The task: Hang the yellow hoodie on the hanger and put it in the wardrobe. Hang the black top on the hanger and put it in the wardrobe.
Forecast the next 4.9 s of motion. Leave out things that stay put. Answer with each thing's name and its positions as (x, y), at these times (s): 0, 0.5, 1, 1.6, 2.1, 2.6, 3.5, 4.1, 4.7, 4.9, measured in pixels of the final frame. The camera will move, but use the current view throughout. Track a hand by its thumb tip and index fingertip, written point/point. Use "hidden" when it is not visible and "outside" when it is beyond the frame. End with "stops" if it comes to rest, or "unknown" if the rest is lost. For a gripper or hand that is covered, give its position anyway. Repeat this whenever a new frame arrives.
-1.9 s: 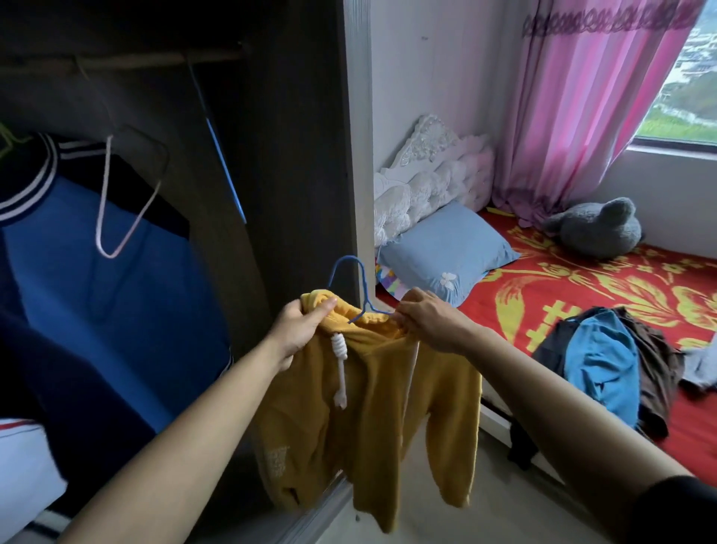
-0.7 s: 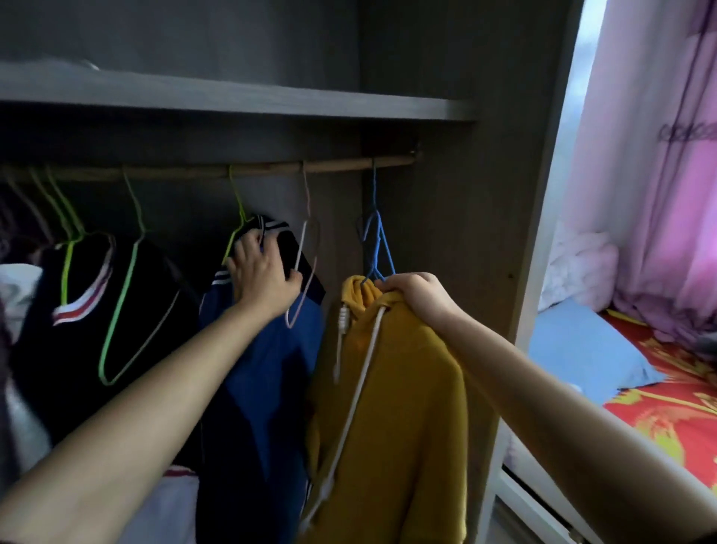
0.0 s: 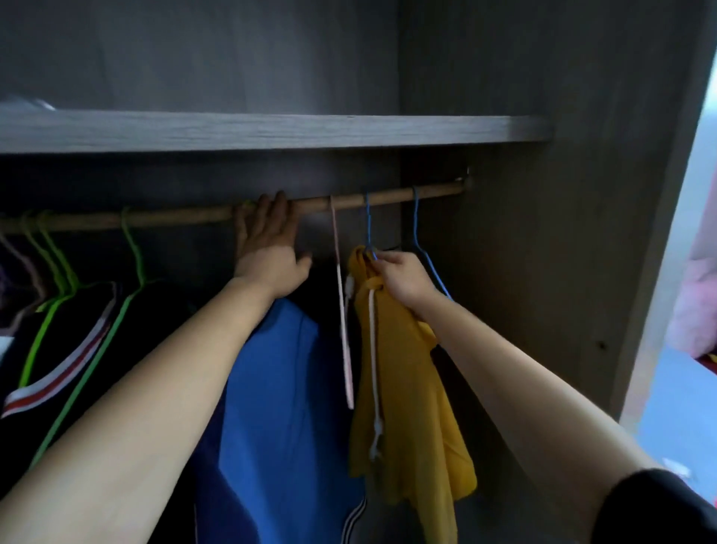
yellow hoodie: (406, 387) (393, 410) (393, 363) stops
blue hanger: (370, 247) (370, 257) stops
blue jacket with striped collar on green hanger: (280, 415) (270, 446) outside stops
left hand: (307, 254)/(293, 201) (305, 265)/(295, 235) (355, 476)/(344, 435) outside outside outside outside outside outside outside
right hand: (375, 260)/(366, 257) (378, 287)/(385, 274) (428, 481)/(442, 433) outside unknown

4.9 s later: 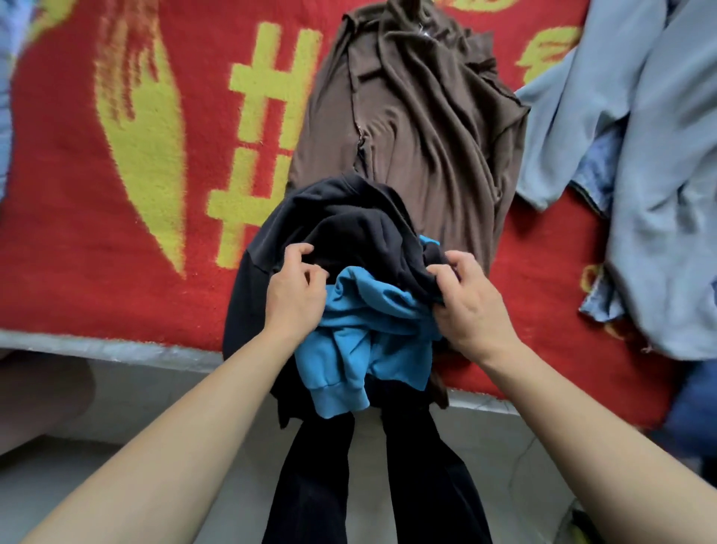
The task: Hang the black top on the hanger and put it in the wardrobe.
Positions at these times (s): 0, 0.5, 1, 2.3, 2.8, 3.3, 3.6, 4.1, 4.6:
black and teal top: (342, 292) (356, 336) (394, 413) hidden hidden hidden hidden hidden hidden
left hand: (315, 266)/(312, 248) (337, 245)/(287, 241) (307, 389)/(336, 348) unknown
right hand: (442, 302)/(431, 270) (478, 430)/(443, 400) unknown

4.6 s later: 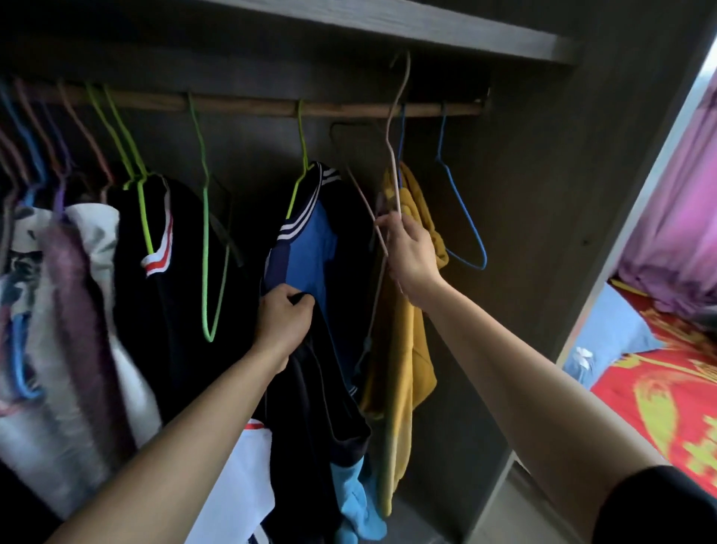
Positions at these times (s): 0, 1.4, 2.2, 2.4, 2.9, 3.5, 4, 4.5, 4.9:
black and teal top: (319, 421) (558, 530) (520, 504) (519, 526) outside (496, 541) (488, 517) (471, 472) (471, 466)
pink hanger: (387, 202) outside (654, 496) (607, 483) (561, 453) (543, 436) (536, 407) (517, 359) (509, 357)
left hand: (305, 295)/(308, 301) (566, 415)/(569, 404) (555, 380)/(542, 386) (599, 389)/(595, 404) (543, 369)/(539, 388) (522, 371)/(529, 399) (542, 370)/(529, 379) (517, 319)/(510, 330) (508, 313)/(503, 321)
right hand: (393, 212)/(374, 224) (622, 473)/(604, 508) (711, 474)/(701, 517) (645, 455)/(627, 494) (575, 487)/(589, 488) (614, 454)/(604, 445) (544, 462)/(578, 435) (521, 486)/(522, 441) (544, 499)/(544, 494)

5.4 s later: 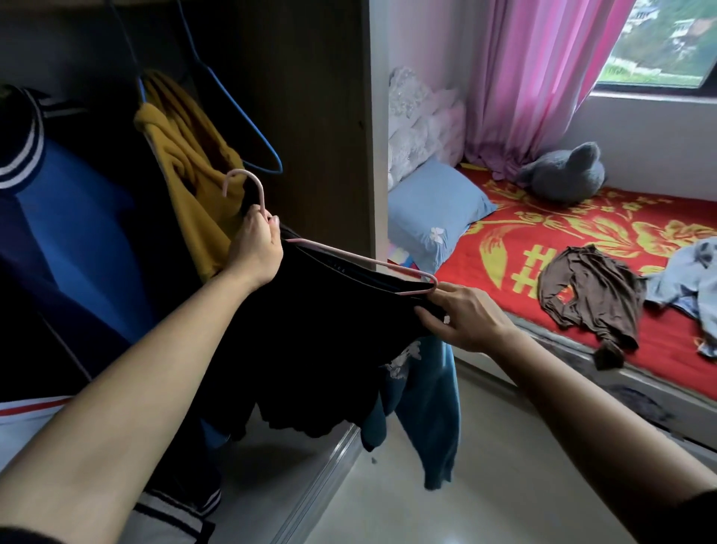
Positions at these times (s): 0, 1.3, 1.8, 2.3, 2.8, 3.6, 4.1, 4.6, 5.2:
black and teal top: (336, 348) (368, 370) (349, 351) (361, 339) (263, 360) (95, 251) (156, 232) (118, 276) (118, 276)
pink hanger: (303, 247) (368, 266) (404, 260) (326, 211) (193, 194) (49, 54) (82, 89) (60, 102) (60, 102)
blue jacket with striped collar on green hanger: (67, 258) (67, 258) (67, 258) (67, 258) (67, 258) (43, 246) (105, 256) (99, 298) (42, 288)
left hand: (274, 213)/(271, 218) (359, 260)/(361, 245) (326, 242)/(326, 234) (284, 247)/(286, 241) (183, 225)/(179, 210) (2, 160)/outside (45, 156)/(19, 120) (53, 213)/(17, 172) (250, 299)/(229, 263)
right hand: (420, 308)/(416, 301) (400, 262)/(407, 258) (437, 261)/(439, 266) (367, 209)/(370, 213) (228, 201)/(226, 218) (76, 74)/(60, 80) (98, 106)/(89, 102) (143, 191)/(140, 161) (339, 285)/(354, 242)

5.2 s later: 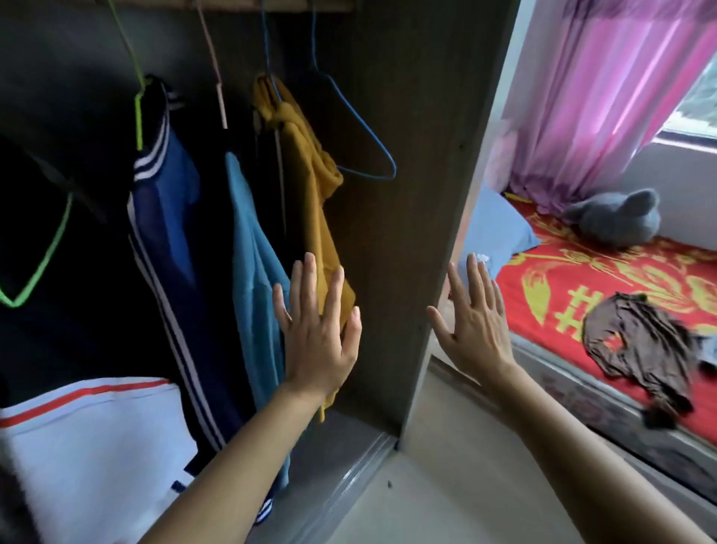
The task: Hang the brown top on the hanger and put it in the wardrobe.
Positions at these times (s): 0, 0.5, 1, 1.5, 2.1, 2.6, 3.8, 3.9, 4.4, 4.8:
brown top: (641, 348) (641, 348) (641, 348) (641, 348) (641, 348) (634, 353) (699, 246) (696, 243) (632, 271) (593, 353)
left hand: (355, 307)/(338, 268) (606, 293)/(593, 257) (709, 301)/(697, 270) (661, 290)/(652, 276) (646, 294)/(640, 287) (640, 301)/(636, 300) (692, 201)/(687, 191) (688, 201)/(688, 188) (647, 250)/(649, 232) (628, 302)/(630, 291)
right hand: (433, 304)/(454, 263) (670, 333)/(714, 296) outside outside (689, 313)/(696, 313) (673, 318)/(677, 323) outside outside/(714, 220) (667, 226)/(660, 224) (641, 263)/(634, 256)

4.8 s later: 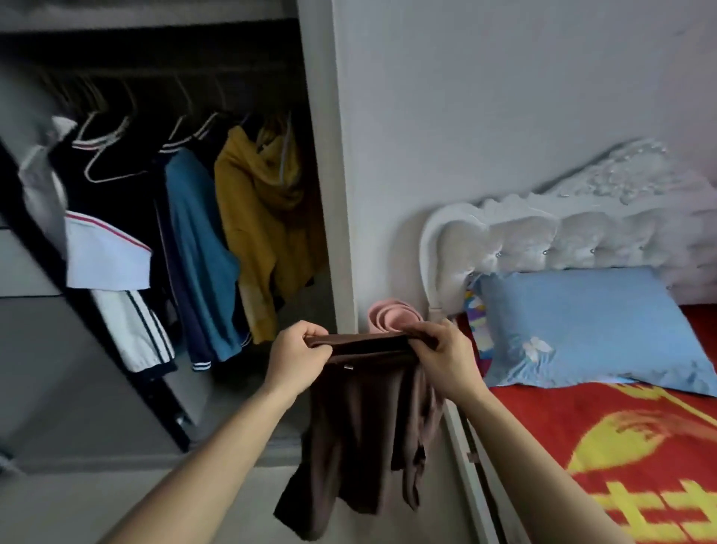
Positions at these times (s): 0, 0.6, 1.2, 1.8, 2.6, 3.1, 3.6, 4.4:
brown top: (364, 421) (197, 388) (225, 323) (238, 276) (227, 269) (232, 286) (250, 313) (236, 327)
blue hanger: hidden (292, 142) (292, 142) (292, 142) (281, 161) (258, 279) (282, 327) (270, 344)
left hand: (327, 348)/(331, 338) (117, 307)/(122, 298) (167, 212)/(180, 217) (224, 179)/(220, 192) (236, 191)/(228, 200) (242, 207)/(231, 215) (232, 225)/(225, 225) (217, 238)/(223, 239)
right hand: (413, 341)/(401, 326) (221, 295)/(215, 270) (245, 201)/(238, 219) (263, 145)/(300, 129) (264, 186)/(262, 188) (241, 227)/(254, 235) (270, 275)/(272, 284) (257, 293)/(252, 296)

